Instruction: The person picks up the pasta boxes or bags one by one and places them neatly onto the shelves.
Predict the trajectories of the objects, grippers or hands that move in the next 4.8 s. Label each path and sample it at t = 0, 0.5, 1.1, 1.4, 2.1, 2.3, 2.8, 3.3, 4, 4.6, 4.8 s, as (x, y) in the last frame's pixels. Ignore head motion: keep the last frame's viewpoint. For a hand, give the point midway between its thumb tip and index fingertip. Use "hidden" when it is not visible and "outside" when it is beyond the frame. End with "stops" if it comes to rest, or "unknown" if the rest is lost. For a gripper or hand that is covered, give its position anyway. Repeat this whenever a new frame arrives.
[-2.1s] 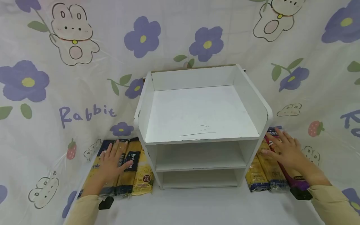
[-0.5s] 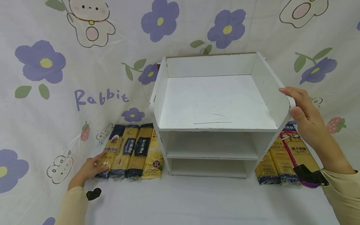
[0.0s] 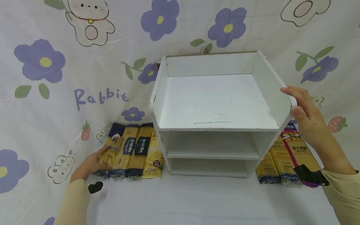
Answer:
blue and yellow Ankara spaghetti bag: (111, 148) (110, 148) (108, 143) (111, 129) (122, 109) (129, 107) (158, 112) (172, 125) (173, 128) stops
left hand: (120, 153) (120, 152) (116, 148) (120, 140) (130, 129) (136, 129) (163, 137) (176, 146) stops

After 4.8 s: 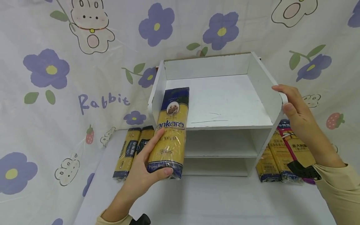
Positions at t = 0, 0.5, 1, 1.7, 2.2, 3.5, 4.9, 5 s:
blue and yellow Ankara spaghetti bag: (172, 126) (172, 121) (172, 120) (172, 119) (174, 115) (174, 105) stops
left hand: (172, 143) (173, 137) (156, 141) (179, 162) (183, 156) (182, 140) (130, 141) (131, 144)

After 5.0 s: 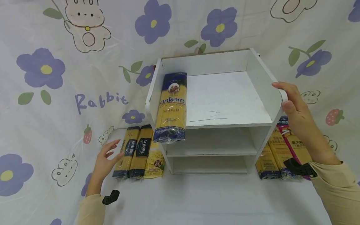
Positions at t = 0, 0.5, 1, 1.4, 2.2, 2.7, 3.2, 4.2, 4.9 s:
La Sicilia spaghetti bag with rounded blue ends: (127, 152) (127, 151) (127, 151) (127, 151) (126, 153) (124, 142) (125, 127) (120, 112) (159, 105)
left hand: (130, 143) (133, 152) (135, 154) (135, 152) (134, 153) (134, 145) (136, 136) (136, 133) (174, 130)

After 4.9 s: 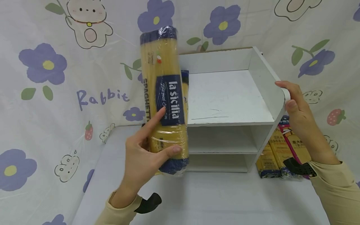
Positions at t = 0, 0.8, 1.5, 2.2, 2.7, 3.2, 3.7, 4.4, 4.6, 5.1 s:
La Sicilia spaghetti bag with rounded blue ends: (165, 102) (215, 118) (211, 121) (212, 122) (213, 123) (213, 123) (213, 118) stops
left hand: (176, 128) (222, 140) (218, 138) (215, 135) (216, 138) (219, 150) (219, 144) (218, 140) (213, 142) (220, 163)

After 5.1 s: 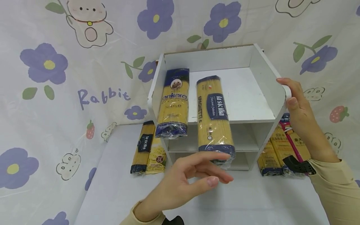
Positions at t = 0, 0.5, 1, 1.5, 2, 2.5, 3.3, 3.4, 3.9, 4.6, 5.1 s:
La Sicilia spaghetti bag with rounded blue ends: (213, 114) (213, 115) (213, 106) (213, 98) stops
left hand: (220, 161) (224, 160) (224, 150) (225, 138) (225, 134) (207, 160) (136, 137) (139, 141) (148, 155) (150, 152) (147, 153)

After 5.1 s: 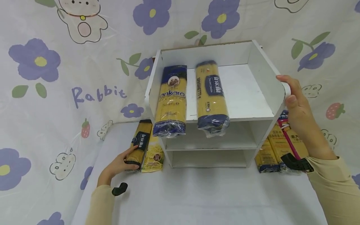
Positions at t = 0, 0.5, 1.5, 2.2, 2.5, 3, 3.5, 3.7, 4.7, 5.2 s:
La Sicilia spaghetti bag with dark navy ends and round badge: (139, 144) (138, 145) (135, 138) (123, 115) (118, 105) (150, 93) (226, 103) (245, 110) (257, 122) (258, 121)
left hand: (145, 152) (145, 148) (143, 143) (136, 128) (134, 124) (165, 119) (232, 135) (249, 141) (261, 144) (263, 141)

